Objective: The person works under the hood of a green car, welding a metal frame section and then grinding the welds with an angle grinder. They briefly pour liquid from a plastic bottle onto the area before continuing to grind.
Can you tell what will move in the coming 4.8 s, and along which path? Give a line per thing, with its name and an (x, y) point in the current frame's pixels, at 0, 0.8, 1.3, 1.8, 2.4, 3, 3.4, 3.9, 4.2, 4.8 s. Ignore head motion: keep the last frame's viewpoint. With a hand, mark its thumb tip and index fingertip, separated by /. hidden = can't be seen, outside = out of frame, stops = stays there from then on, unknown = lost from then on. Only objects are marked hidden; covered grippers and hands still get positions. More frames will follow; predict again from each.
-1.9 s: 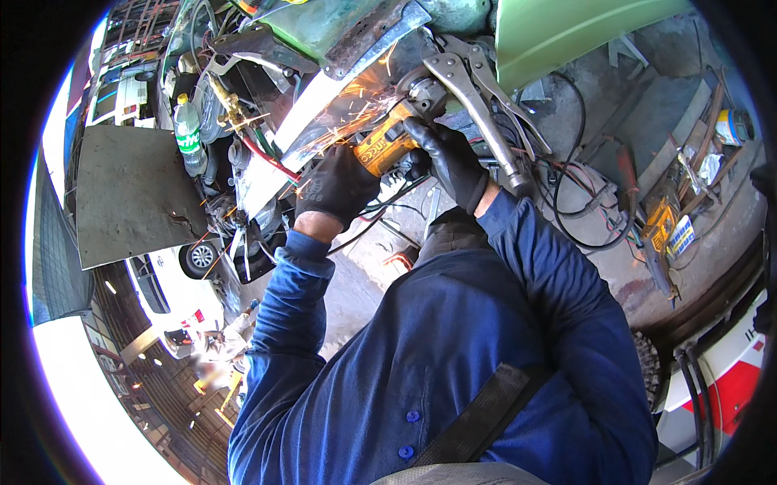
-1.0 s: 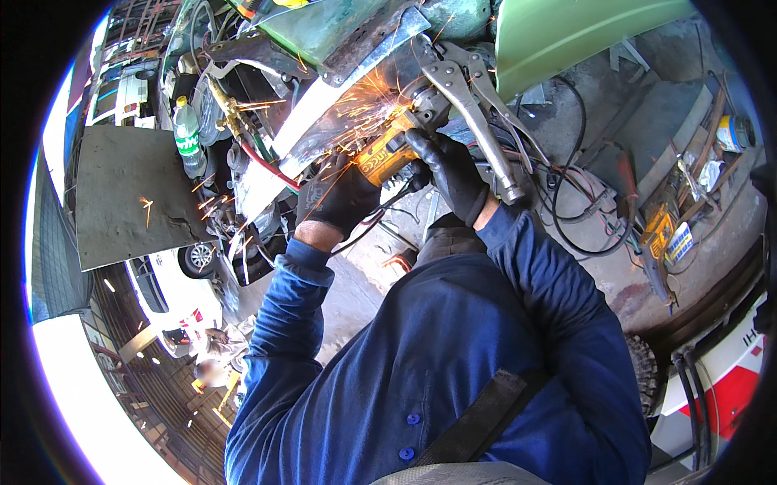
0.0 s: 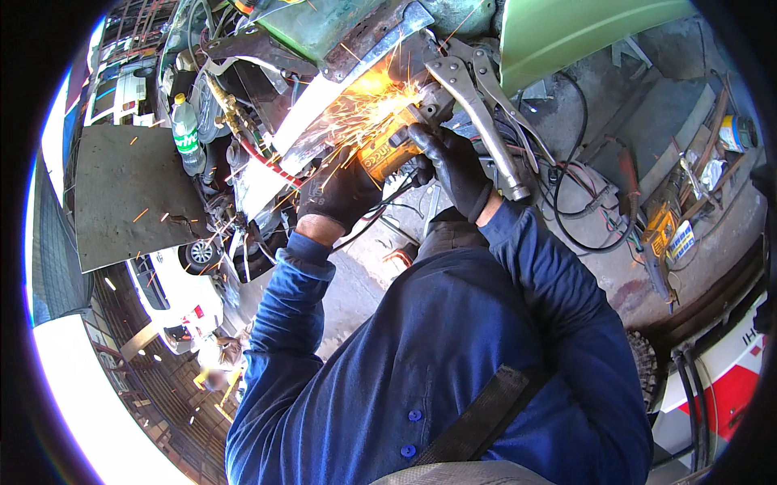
yellow angle grinder: (395, 142) (366, 152) (361, 150) (364, 149) (351, 158) (356, 155) (353, 157) (356, 154) (364, 152) (360, 158)
left hand: (371, 168)/(363, 154) (368, 184)/(346, 151) (345, 192)/(328, 166) (342, 194)/(322, 172) (305, 205)/(296, 193) (318, 204)/(306, 190) (303, 212)/(297, 195) (313, 202)/(304, 188) (307, 196)/(316, 187) (327, 208)/(309, 189)
right hand: (413, 129)/(401, 140) (377, 163)/(383, 130) (387, 158)/(394, 145) (395, 149)/(392, 145) (394, 149)/(389, 144) (398, 146)/(388, 144) (399, 147)/(387, 145) (398, 146)/(389, 140) (404, 147)/(392, 139) (399, 155)/(398, 148)

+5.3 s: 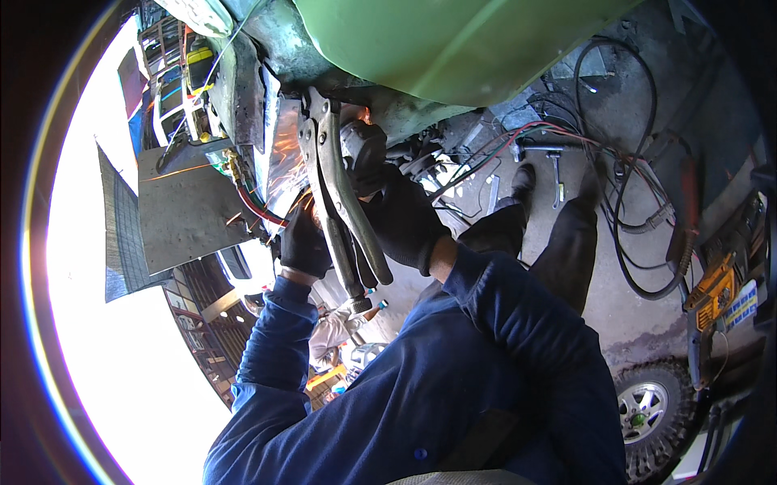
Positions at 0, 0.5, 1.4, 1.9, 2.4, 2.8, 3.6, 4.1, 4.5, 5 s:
left hand: (335, 225)/(322, 205) (332, 226)/(321, 208) (329, 227)/(321, 210) (330, 227)/(324, 210) (330, 228)/(326, 212) (330, 228)/(328, 212) (332, 224)/(332, 209) (334, 225)/(333, 209) (340, 227)/(338, 211) (336, 231)/(332, 213)

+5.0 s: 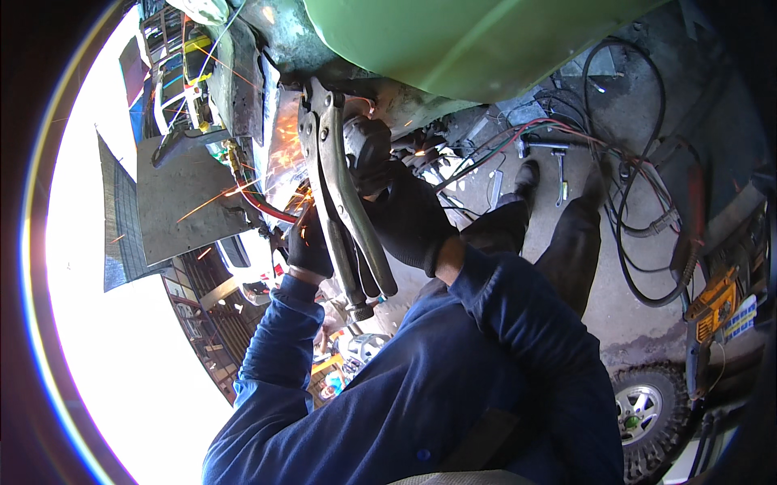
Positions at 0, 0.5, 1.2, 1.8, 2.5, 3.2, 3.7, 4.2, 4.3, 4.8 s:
left hand: (337, 225)/(332, 206) (340, 224)/(332, 203) (345, 232)/(335, 210) (345, 230)/(333, 209) (345, 231)/(334, 209) (348, 230)/(335, 209) (349, 230)/(335, 208) (352, 236)/(335, 215) (352, 234)/(335, 213) (342, 234)/(324, 213)
right hand: (343, 198)/(365, 181) (341, 201)/(363, 179) (338, 216)/(365, 187) (341, 202)/(365, 182) (343, 204)/(355, 185) (344, 203)/(356, 186) (344, 202)/(358, 186) (343, 204)/(351, 189) (345, 201)/(356, 187) (337, 203)/(357, 188)

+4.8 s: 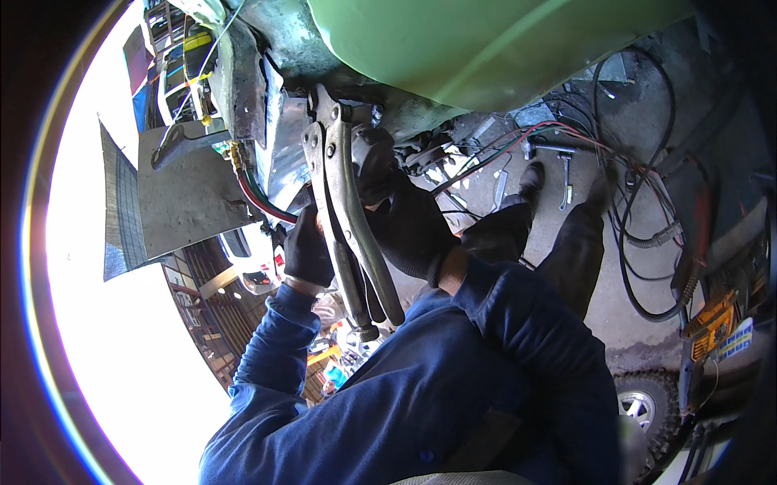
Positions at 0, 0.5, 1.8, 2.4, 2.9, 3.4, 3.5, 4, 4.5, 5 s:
yellow angle grinder: (352, 187) (350, 184) (409, 232) (379, 216) (425, 241) (437, 238) (434, 237) (418, 234) (425, 230) (444, 231)
dark grinding disc: hidden hidden hidden hidden (499, 251) (421, 284) (395, 284) (276, 231) (256, 97) (259, 227)
left hand: (345, 235)/(327, 213) (339, 232)/(319, 209) (401, 261)/(388, 233) (385, 253)/(361, 224) (421, 283)/(408, 259) (427, 273)/(424, 255) (425, 271)/(423, 253) (411, 265)/(414, 241) (420, 262)/(419, 236) (437, 263)/(431, 226)
right hand: (342, 210)/(362, 193) (339, 205)/(366, 183) (412, 241)/(429, 224) (381, 238)/(389, 199) (470, 270)/(486, 241) (412, 293)/(415, 271) (389, 289)/(390, 274) (273, 232)/(277, 217) (260, 113)/(260, 89) (272, 229)/(252, 216)

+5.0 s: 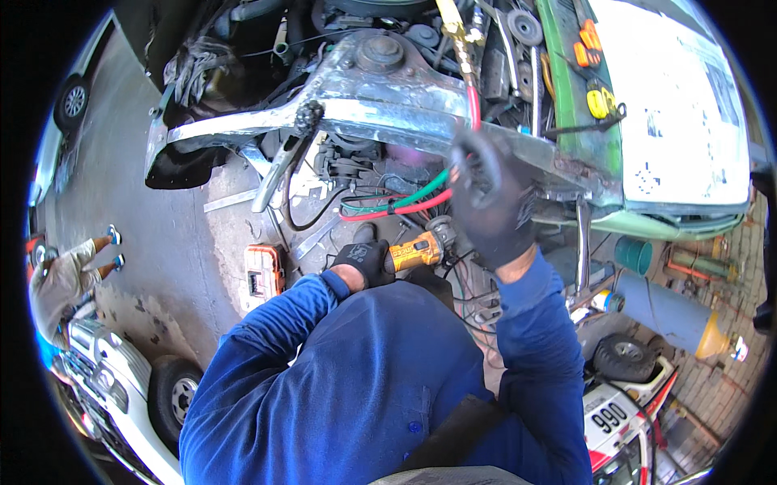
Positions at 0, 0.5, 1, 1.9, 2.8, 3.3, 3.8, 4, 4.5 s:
yellow angle grinder: (415, 252) (401, 247) (432, 264) (449, 283) (433, 266) (426, 266) (439, 270) (448, 270) (463, 262)
dark grinding disc: (476, 166) (457, 288) (481, 325) hidden hidden hidden (461, 297) (468, 296) (471, 295)
left hand: (392, 277)/(383, 241) (385, 270)/(372, 247) (415, 286)/(398, 268) (430, 305)/(423, 291) (409, 290)/(405, 270) (397, 289)/(396, 260) (417, 291)/(409, 270) unknown
right hand: (449, 170)/(457, 133) (444, 285)/(444, 277) (476, 323)/(473, 318) (493, 309)/(489, 305) (451, 287)/(447, 281) (444, 298)/(443, 285) (460, 289)/(451, 285) (473, 283)/(457, 282) (489, 269)/(466, 269)

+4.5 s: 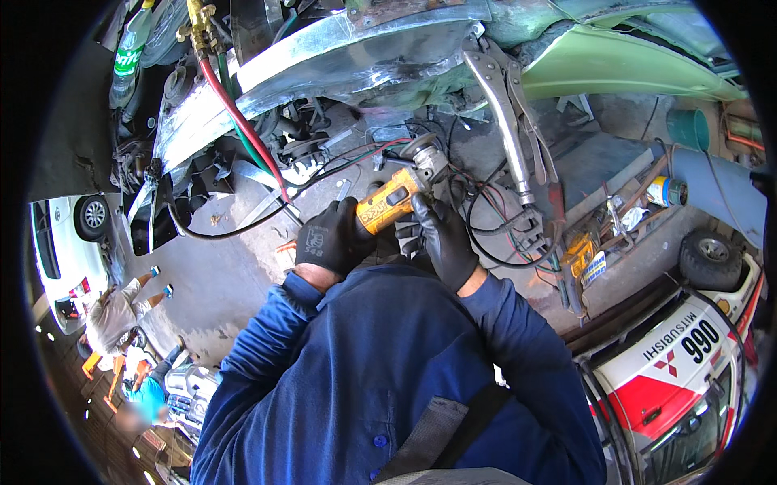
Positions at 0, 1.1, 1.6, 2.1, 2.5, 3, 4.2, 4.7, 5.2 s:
yellow angle grinder: (390, 200) (377, 117) (375, 119) (374, 117) (370, 165) (364, 132) (344, 120) (342, 118) (335, 118)
left hand: (370, 234)/(357, 210) (344, 152)/(331, 118) (338, 154)/(327, 119) (340, 154)/(330, 121) (341, 206)/(326, 166) (339, 179)/(321, 129) (312, 182)/(296, 133) (306, 182)/(290, 126) (289, 185)/(270, 134)
right hand: (418, 198)/(403, 205) (415, 113)/(387, 118) (410, 116)/(386, 125) (410, 117)/(385, 124) (401, 161)/(386, 166) (402, 127)/(381, 141) (389, 125)/(364, 127) (389, 125)/(366, 126) (390, 122)/(369, 123)

